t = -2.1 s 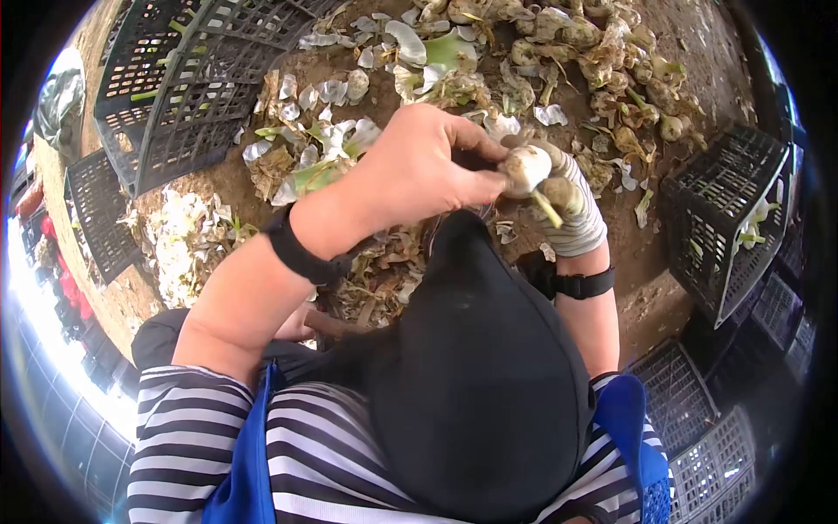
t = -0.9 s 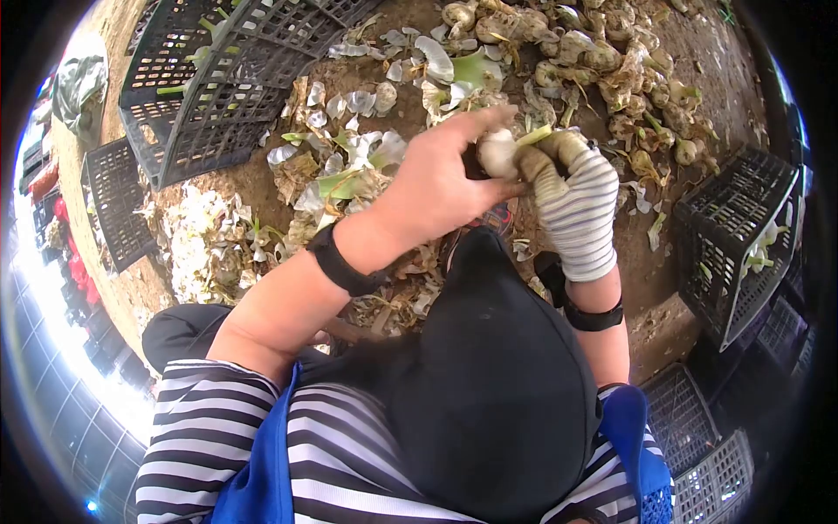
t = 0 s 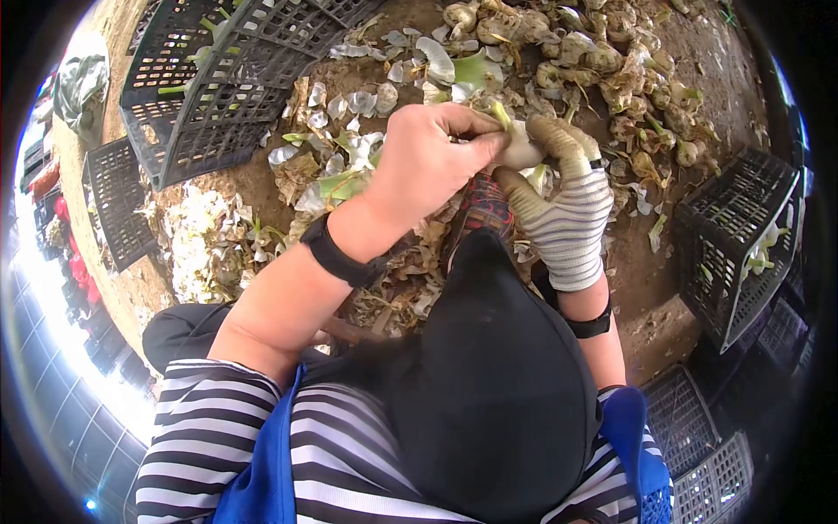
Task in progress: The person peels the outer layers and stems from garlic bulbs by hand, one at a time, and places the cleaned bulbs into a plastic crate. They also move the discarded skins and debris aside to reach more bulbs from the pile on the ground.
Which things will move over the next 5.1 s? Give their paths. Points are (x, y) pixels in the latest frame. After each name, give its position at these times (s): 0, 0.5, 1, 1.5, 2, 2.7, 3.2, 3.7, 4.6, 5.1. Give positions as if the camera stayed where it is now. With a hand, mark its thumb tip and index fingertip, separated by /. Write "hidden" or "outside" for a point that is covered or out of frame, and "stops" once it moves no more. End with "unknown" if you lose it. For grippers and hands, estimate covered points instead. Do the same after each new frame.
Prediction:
garlic bulb with short green stem: (520, 144) (522, 152) (536, 151) (522, 157) (526, 174) (511, 145) (528, 155) (531, 156) (577, 144) (534, 127)
left hand: (498, 141)/(497, 132) (493, 144)/(495, 140) (516, 137)/(521, 124) (504, 128)/(503, 119) (513, 144)/(515, 138) (448, 93)/(448, 88) (496, 151)/(507, 133) (512, 166)/(510, 155) (464, 119)/(462, 79) (523, 150)/(521, 117)
right hand: (507, 172)/(535, 124) (516, 166)/(541, 122) (568, 165)/(543, 122) (543, 161)/(542, 119) (550, 182)/(541, 109) (535, 177)/(532, 156) (550, 169)/(560, 146) (550, 170)/(557, 149) (596, 152)/(575, 129) (559, 149)/(558, 123)

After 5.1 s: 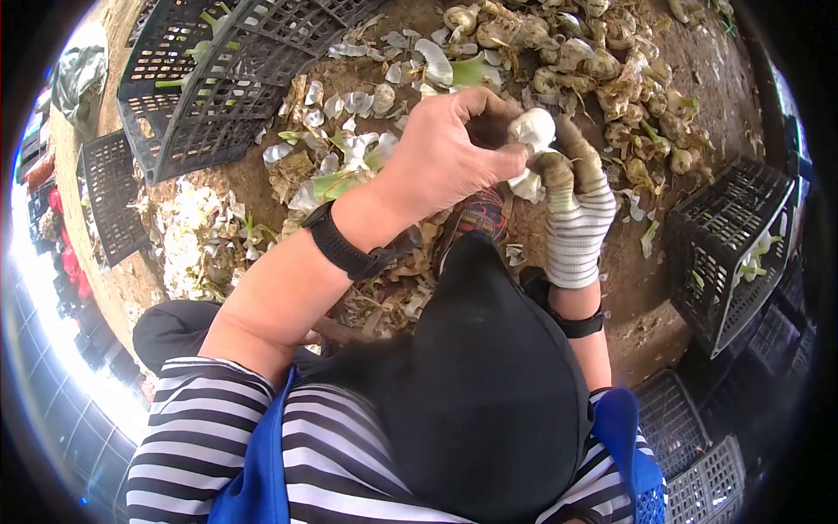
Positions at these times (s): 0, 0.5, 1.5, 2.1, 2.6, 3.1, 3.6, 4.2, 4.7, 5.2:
garlic bulb with short green stem: (532, 132) (536, 139) (521, 148) (535, 152) (346, 32) hidden hidden hidden hidden hidden
garlic bulb with thin green stem: hidden hidden hidden hidden hidden (560, 76) (529, 81) (475, 146) (480, 158) (486, 139)
clump of garlic skins and leaves: (461, 80) (461, 80) (461, 80) (461, 80) (461, 80) (397, 228) hidden hidden hidden hidden
left hand: (520, 154)/(519, 121) (509, 151)/(504, 149) (499, 155)/(496, 159) (434, 130)/(424, 143) (365, 47)/(375, 21) (349, 70)/(373, 81) (449, 121)/(444, 101) (485, 181)/(484, 121) (490, 188)/(490, 127) (474, 116)/(484, 128)
right hand: (555, 154)/(555, 128) (557, 160)/(564, 141) (532, 173)/(542, 151) (571, 163)/(545, 154) (519, 147)/(508, 145) (384, 188)/(390, 179) (545, 98)/(544, 66) (495, 122)/(500, 70) (494, 172)/(476, 115) (512, 148)/(510, 90)

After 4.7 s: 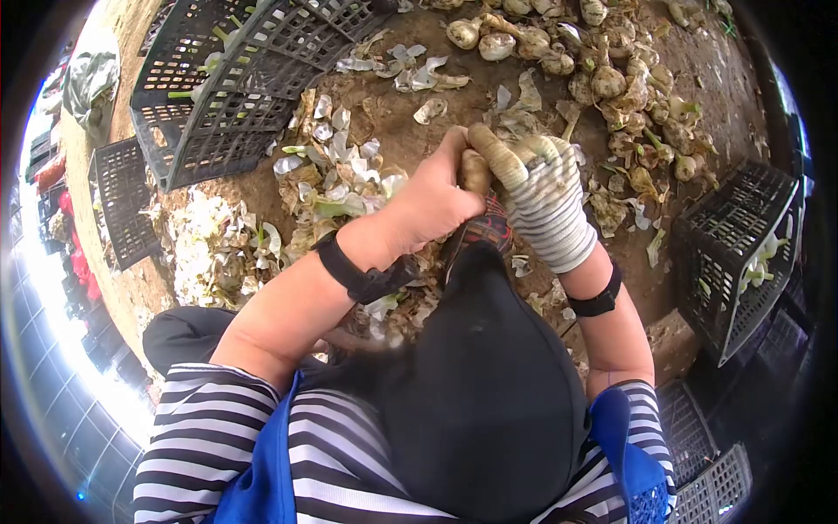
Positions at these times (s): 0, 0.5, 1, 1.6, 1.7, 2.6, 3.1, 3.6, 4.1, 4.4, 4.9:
garlic bulb with thin green stem: (474, 170) (478, 152) (467, 180) (491, 139) (504, 145) (496, 145) (494, 127) (535, 121) (502, 135) (507, 142) (539, 141)
left hand: (491, 199)/(491, 139) (474, 129)/(484, 140) (477, 125)/(486, 127) (469, 107)/(495, 119) (488, 119)/(503, 125) (465, 136)/(466, 118) (466, 139)/(479, 152) (503, 146)/(505, 144) (493, 159)/(488, 118) (484, 159)/(483, 135) (407, 66)/(399, 61)
right hand: (495, 184)/(476, 129) (512, 160)/(508, 103) (512, 159)/(505, 144) (541, 142)/(531, 125) (545, 136)/(536, 128) (575, 125)/(568, 114) (490, 153)/(500, 97) (524, 145)/(538, 95) (509, 156)/(524, 109) (511, 159)/(526, 122) (550, 166)/(529, 136)

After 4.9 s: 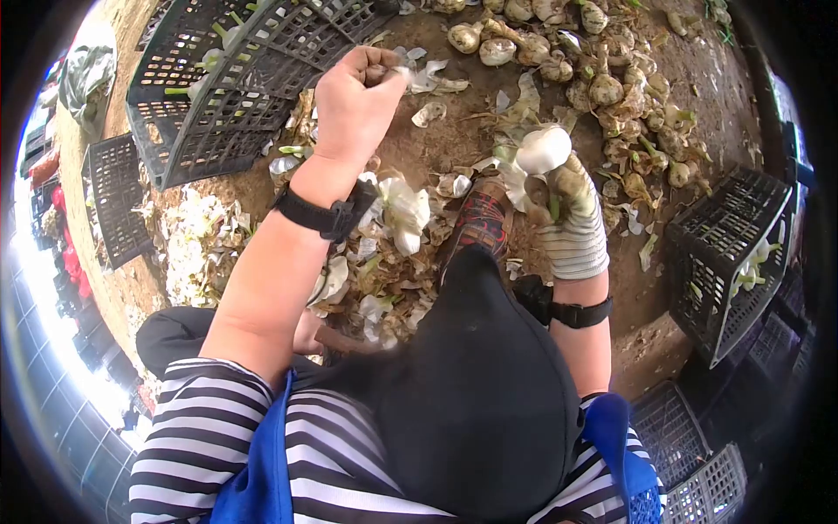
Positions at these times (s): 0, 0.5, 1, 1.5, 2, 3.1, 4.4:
garlic bulb with thin green stem: (543, 149) (529, 156) (212, 19) hidden hidden hidden hidden
garlic bulb with long green stem: hidden hidden hidden (494, 162) (479, 161) (502, 142) (473, 136)
left hand: (412, 69)/(403, 64) (519, 163)/(472, 62) (318, 28)/(352, 24) (509, 201)/(509, 143) (495, 180)/(501, 141) (510, 148)/(500, 140) (454, 139)/(462, 119)
right hand: (551, 174)/(530, 143) (541, 172)/(516, 149) (636, 187)/(641, 179) (530, 143)/(549, 86) (511, 173)/(492, 135) (538, 143)/(532, 132) (539, 127)/(529, 122)

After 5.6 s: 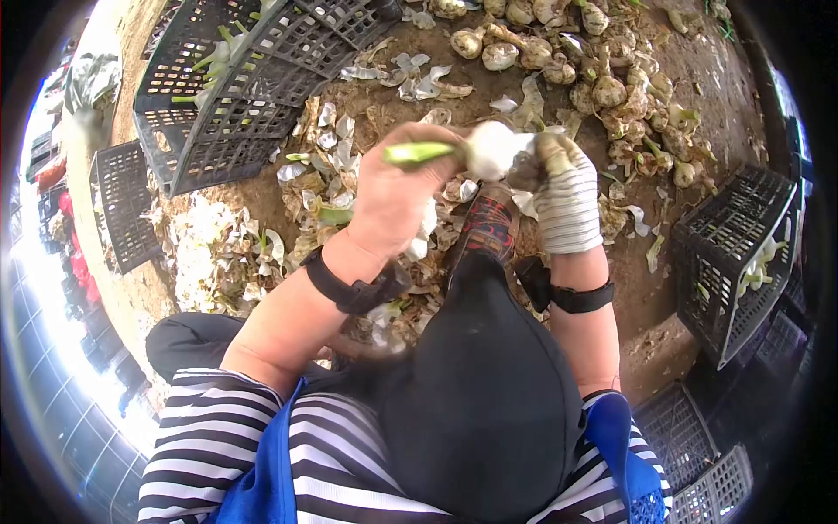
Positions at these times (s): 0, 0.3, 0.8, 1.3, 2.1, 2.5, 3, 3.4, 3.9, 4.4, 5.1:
garlic bulb with long green stem: (490, 151) (444, 120) (477, 140) hidden hidden hidden hidden hidden hidden hidden hidden
large garlic bulb with thick stem: hidden hidden hidden hidden (465, 166) (468, 166) (471, 147) (476, 140) (479, 152) (469, 147) (477, 169)
left hand: (457, 162)/(455, 139) (415, 132)/(426, 120) (455, 144)/(455, 132) (392, 97)/(416, 96) (481, 196)/(472, 138) (486, 195)/(475, 141) (473, 138)/(487, 139) (442, 110)/(494, 138) (493, 166)/(486, 120) (484, 183)/(475, 116) (472, 197)/(481, 130)
right hand: (544, 132)/(530, 138) (613, 126)/(612, 111) (499, 155)/(493, 124) (603, 76)/(624, 50) (495, 144)/(504, 79) (497, 183)/(482, 122) (502, 142)/(543, 89) (520, 140)/(511, 133) (540, 130)/(528, 132) (495, 175)/(509, 156) (535, 143)/(530, 143)

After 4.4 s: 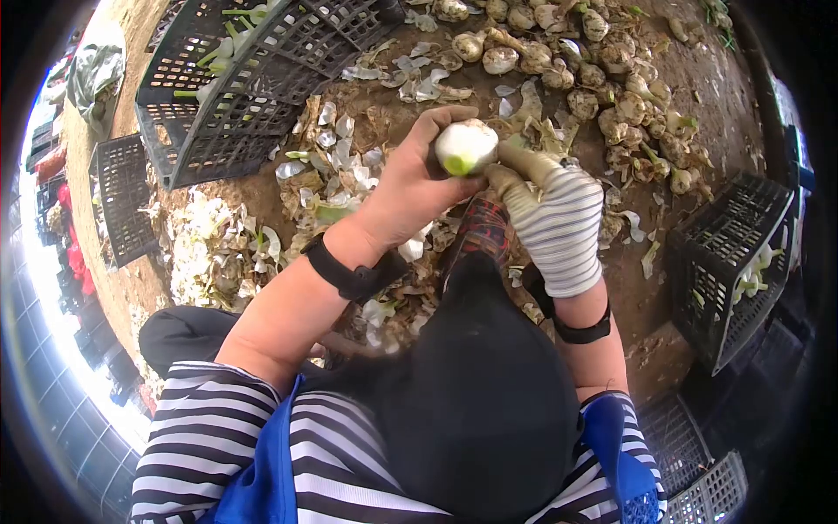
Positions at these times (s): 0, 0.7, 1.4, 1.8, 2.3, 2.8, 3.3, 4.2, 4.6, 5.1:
large garlic bulb with thick stem: (466, 147) (474, 168) (477, 139) (479, 147) (497, 153) (528, 185) (710, 206) hidden hidden hidden
small brownish garlic bulb: hidden hidden hidden hidden hidden hidden hidden (495, 169) (478, 165) (487, 176)
left hand: (481, 183)/(473, 117) (468, 195)/(478, 131) (473, 150)/(469, 104) (461, 156)/(455, 85) (472, 186)/(498, 113) (496, 235)/(546, 229) (496, 192)/(472, 87) (505, 198)/(511, 149) (485, 199)/(487, 147) (481, 188)/(488, 148)
right hand: (492, 175)/(506, 156) (531, 145)/(527, 145) (493, 150)/(517, 110) (590, 128)/(581, 110) (560, 136)/(557, 112) (565, 125)/(537, 140) (734, 222)/(719, 198) (571, 155)/(576, 137) (542, 150)/(574, 99) (507, 185)/(491, 141)

